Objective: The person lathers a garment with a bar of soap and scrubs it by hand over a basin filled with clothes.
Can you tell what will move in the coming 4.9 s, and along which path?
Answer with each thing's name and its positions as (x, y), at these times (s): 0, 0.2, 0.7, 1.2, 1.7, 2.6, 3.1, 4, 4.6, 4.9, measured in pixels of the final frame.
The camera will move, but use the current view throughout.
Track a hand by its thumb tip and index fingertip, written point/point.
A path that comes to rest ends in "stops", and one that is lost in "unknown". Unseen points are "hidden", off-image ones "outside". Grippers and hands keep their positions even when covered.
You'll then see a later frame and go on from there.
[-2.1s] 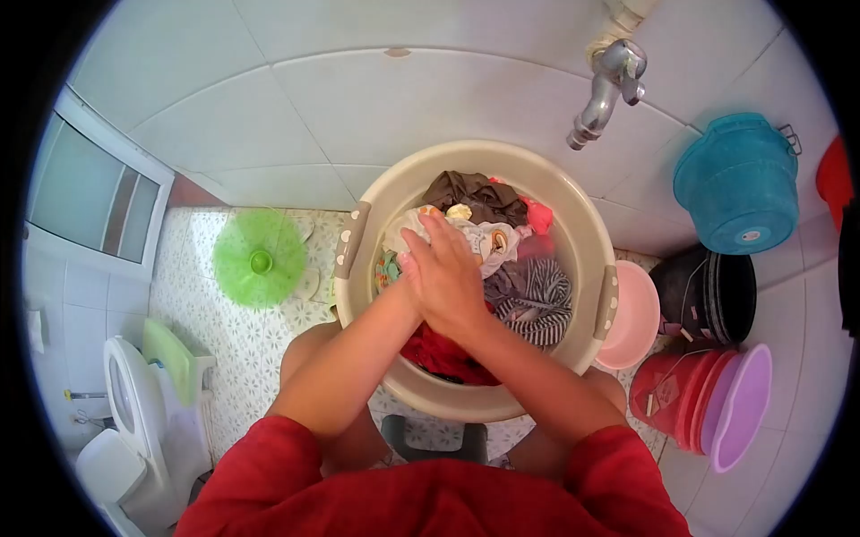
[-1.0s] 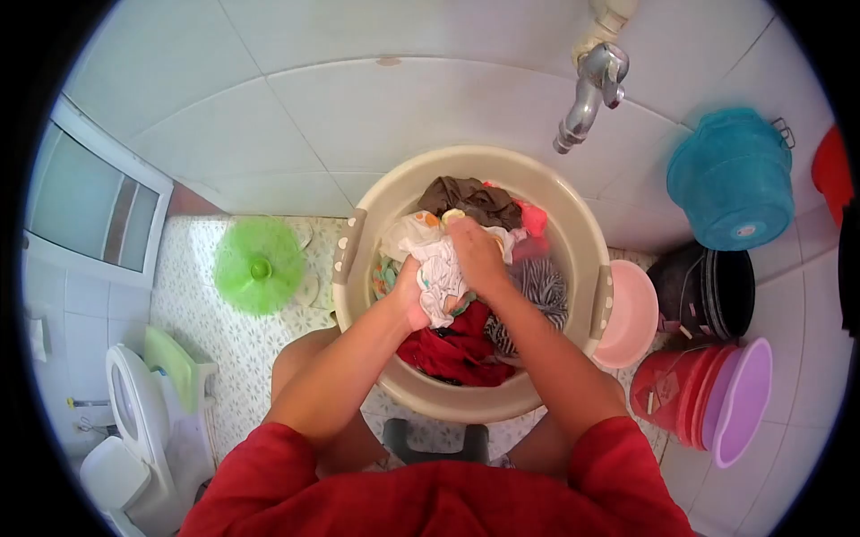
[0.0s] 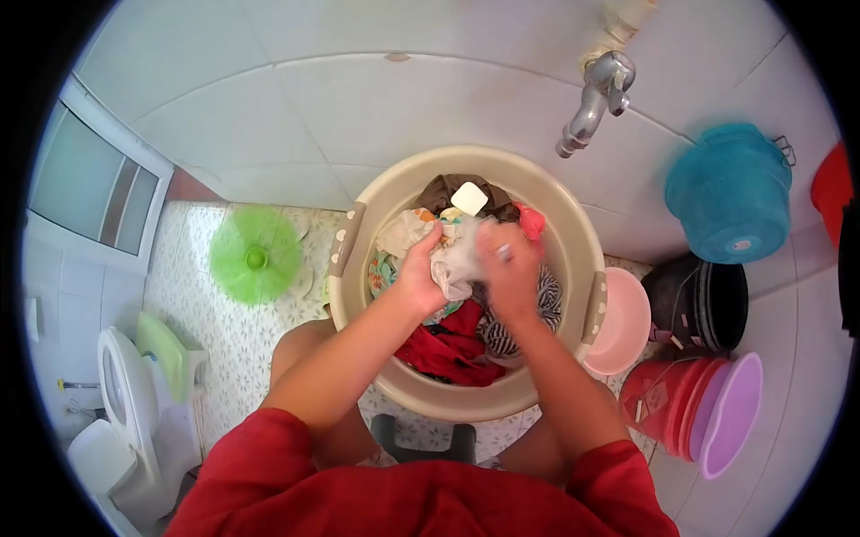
white garment with colorful print: (443, 252) (445, 250) (420, 238) (453, 252) (462, 247) (457, 240) (454, 245) (415, 247) (442, 247) (449, 241)
left hand: (442, 222)/(469, 223) (471, 235)/(493, 240) (485, 244)/(494, 248) (485, 241)/(499, 255) (472, 228)/(485, 229) (401, 209)/(440, 208) (429, 201)/(462, 203) (461, 222)/(477, 235) (433, 210)/(454, 210) (433, 203)/(468, 209)
right hand: (477, 236)/(484, 232) (476, 226)/(491, 232) (448, 245)/(457, 251) (489, 212)/(503, 212) (497, 205)/(499, 210) (509, 225)/(486, 208) (500, 227)/(493, 227) (452, 260)/(464, 238) (474, 239)/(450, 244) (481, 238)/(480, 231)

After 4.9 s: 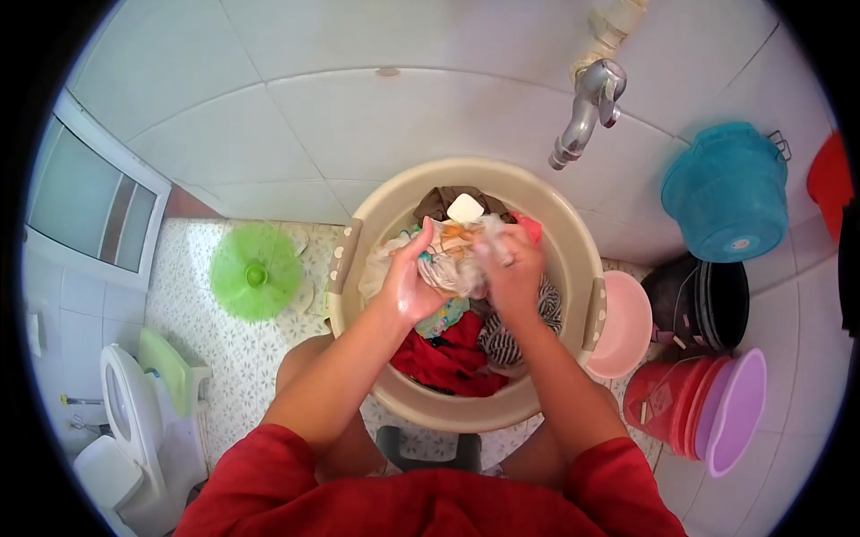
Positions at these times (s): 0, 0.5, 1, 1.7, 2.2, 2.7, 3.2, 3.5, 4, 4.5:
white garment with colorful print: (446, 258) (409, 265) (431, 273) (452, 256) (402, 260) (403, 263) (427, 266) (434, 272) (402, 256) (404, 264)
left hand: (430, 221)/(464, 225) (454, 233)/(474, 248) (468, 250)/(483, 252) (437, 223)/(462, 227) (450, 227)/(467, 240) (447, 235)/(464, 241) (468, 246)/(484, 250) (475, 249)/(491, 250) (448, 237)/(467, 245) (451, 245)/(470, 253)
right hand: (478, 254)/(477, 246) (453, 269)/(468, 248) (485, 235)/(499, 217) (478, 244)/(473, 246) (444, 260)/(454, 263) (445, 272)/(460, 248) (472, 247)/(479, 232) (488, 237)/(488, 220) (443, 262)/(447, 236) (459, 254)/(460, 238)

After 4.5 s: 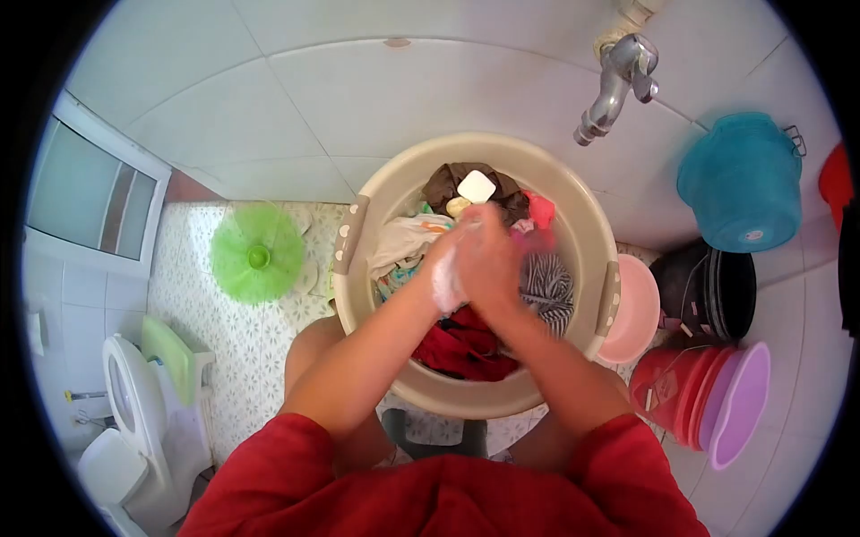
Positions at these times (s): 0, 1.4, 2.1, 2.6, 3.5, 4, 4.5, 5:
white garment with colorful print: (414, 240) (466, 229) (430, 252) (418, 241) (431, 248) (406, 244) (414, 241) (442, 251)
left hand: (464, 220)/(483, 229) (434, 194)/(457, 192) (468, 224)/(497, 237) (467, 225)/(483, 231) (478, 229)/(494, 238) (447, 213)/(486, 226) (463, 228)/(488, 244) (482, 247)/(490, 251)
right hand: (473, 230)/(474, 213) (510, 224)/(494, 212) (478, 214)/(490, 227) (459, 264)/(460, 245) (489, 230)/(497, 207) (474, 246)/(470, 225) (474, 242)/(483, 216) (493, 226)/(503, 205)

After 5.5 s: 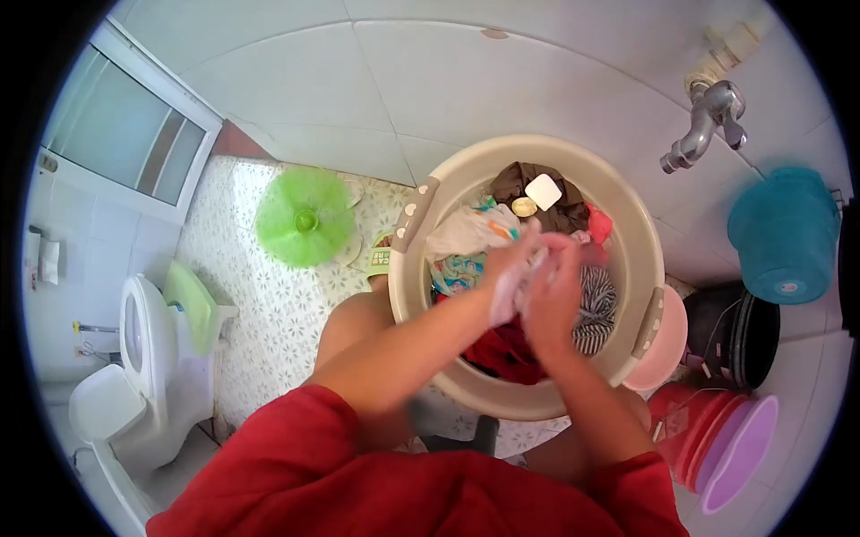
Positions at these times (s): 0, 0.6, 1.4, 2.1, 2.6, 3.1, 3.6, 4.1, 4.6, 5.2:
white garment with colorful print: (477, 232) (507, 250) (508, 245) (489, 233) (505, 245) (488, 233) (494, 235) (505, 243) (486, 230) (502, 246)
left hand: (536, 224)/(550, 243) (550, 243)/(567, 254) (554, 248)/(570, 269) (531, 222)/(548, 240) (556, 227)/(570, 241) (533, 217)/(557, 228) (537, 240)/(556, 257) (555, 246)/(574, 256) (530, 217)/(556, 229) (550, 248)/(568, 258)
right hand: (546, 248)/(555, 232) (566, 243)/(574, 220) (554, 236)/(560, 213) (508, 268)/(517, 232) (560, 232)/(569, 205) (532, 250)/(541, 209) (532, 249)/(540, 223) (578, 224)/(598, 197) (520, 260)/(530, 230) (568, 227)/(571, 204)

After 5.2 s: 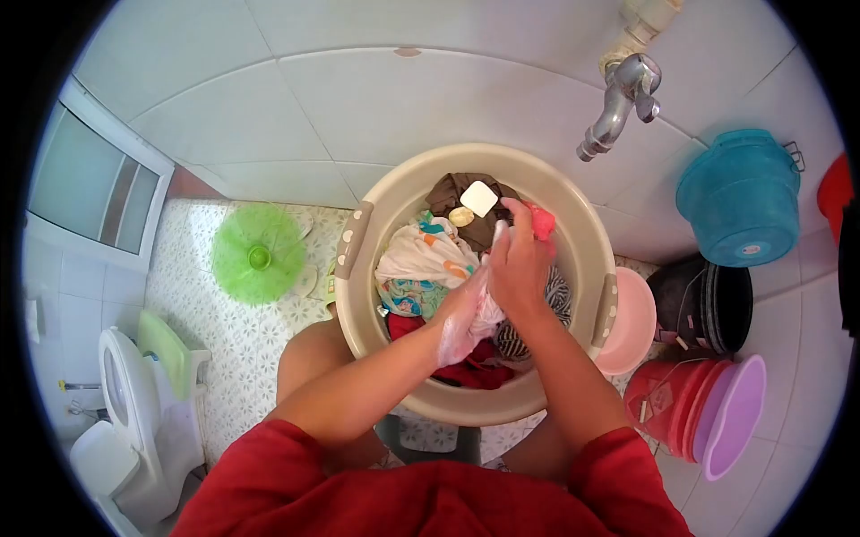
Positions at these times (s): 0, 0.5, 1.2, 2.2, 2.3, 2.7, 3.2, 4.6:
white garment with colorful print: (437, 259) (419, 249) (439, 256) (463, 252) (460, 251) (483, 258) (440, 261) (416, 255)
left hand: (484, 254)/(507, 261) (468, 228)/(497, 233) (484, 250)/(500, 262) (462, 218)/(480, 220) (450, 211)/(471, 212) (439, 228)/(471, 236) (474, 224)/(496, 235) (475, 238)/(483, 252)
right hand: (500, 231)/(499, 207) (480, 238)/(482, 216) (490, 232)/(496, 198) (504, 214)/(518, 206) (492, 229)/(499, 225) (521, 217)/(524, 214) (497, 226)/(505, 233) (469, 262)/(478, 258)

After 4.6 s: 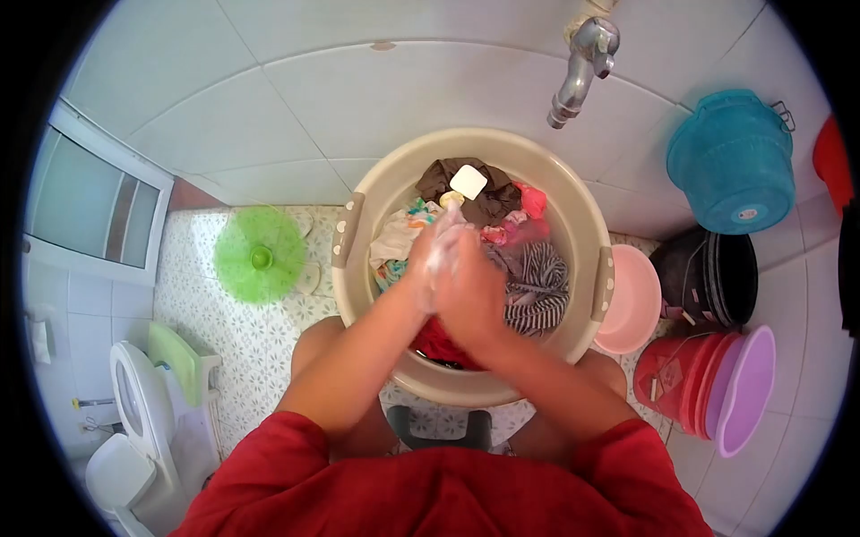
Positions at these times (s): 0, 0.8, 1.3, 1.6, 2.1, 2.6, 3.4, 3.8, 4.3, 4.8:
white garment with colorful print: (404, 236) (441, 243) (470, 242) (459, 229) (429, 243) (442, 239) (403, 237) (403, 238) (407, 238) (433, 242)
left hand: (462, 216)/(471, 229) (470, 220)/(496, 226) (466, 224)/(482, 224) (433, 223)/(452, 220) (450, 249)/(472, 249) (463, 214)/(482, 221) (454, 215)/(471, 221) (448, 220)/(464, 226) (462, 219)/(483, 227) (485, 227)/(504, 237)
right hand: (455, 239)/(464, 235) (499, 200)/(512, 182) (499, 205)/(508, 221) (509, 208)/(504, 198) (489, 190)/(506, 179) (491, 206)/(503, 200) (425, 257)/(427, 237) (435, 259)/(433, 240) (442, 238)/(445, 229) (488, 208)/(492, 192)

